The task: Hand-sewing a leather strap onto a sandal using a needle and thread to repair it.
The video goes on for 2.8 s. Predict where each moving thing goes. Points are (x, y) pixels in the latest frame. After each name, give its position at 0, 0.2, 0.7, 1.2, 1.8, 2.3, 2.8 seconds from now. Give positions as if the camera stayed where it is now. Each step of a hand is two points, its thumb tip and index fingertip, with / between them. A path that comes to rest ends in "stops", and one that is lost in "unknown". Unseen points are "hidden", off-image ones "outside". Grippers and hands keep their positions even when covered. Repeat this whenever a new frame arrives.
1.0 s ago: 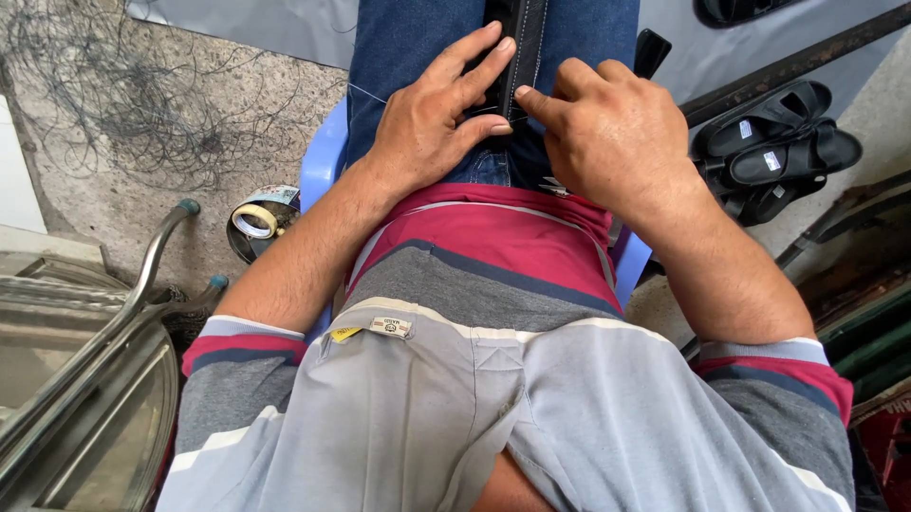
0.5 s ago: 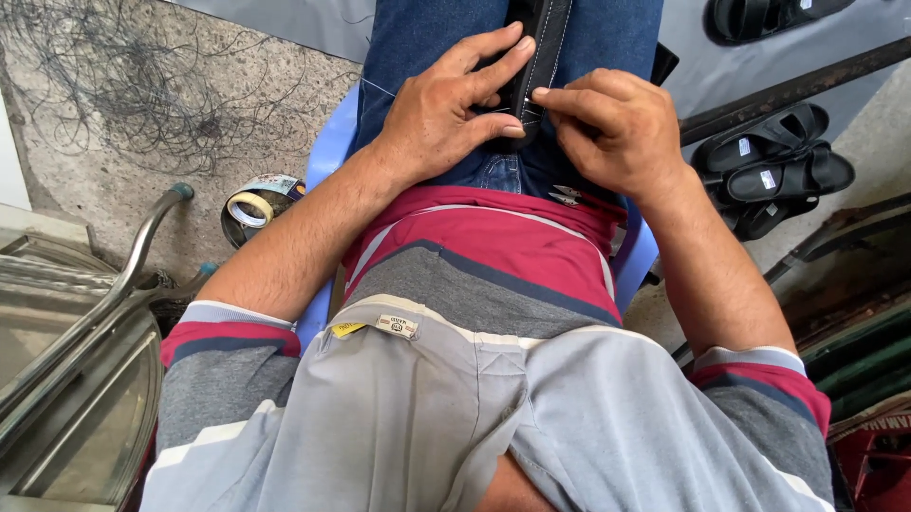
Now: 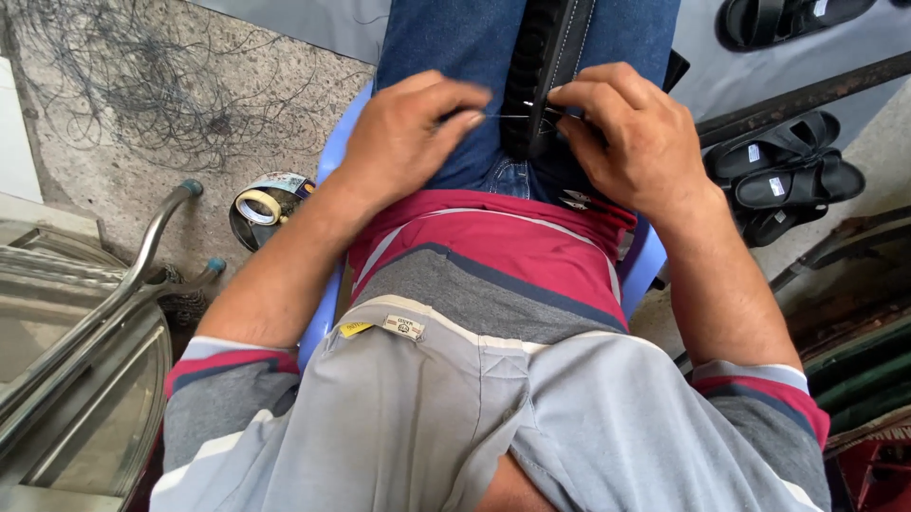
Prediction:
black sandal with white stitching: (547, 74) (548, 75) (551, 73) (556, 75) (566, 58) (563, 64) (557, 70)
white sewing thread: (501, 115) (479, 135) (519, 112) (560, 116) (618, 123) (579, 131) (666, 87)
stitching awl needle: (541, 105) (547, 106) (544, 105) (585, 101) (641, 97) hidden hidden
left hand: (483, 128)/(485, 96) (432, 158)/(440, 156) (509, 126)/(514, 84) (485, 128)/(563, 82) (571, 154)/(582, 60) (544, 150)/(543, 144) (518, 157)/(527, 143)
right hand: (567, 116)/(554, 97) (576, 115)/(550, 83) (566, 119)/(554, 84) (606, 136)/(570, 73) (700, 123)/(687, 66) (600, 118)/(609, 137) outside

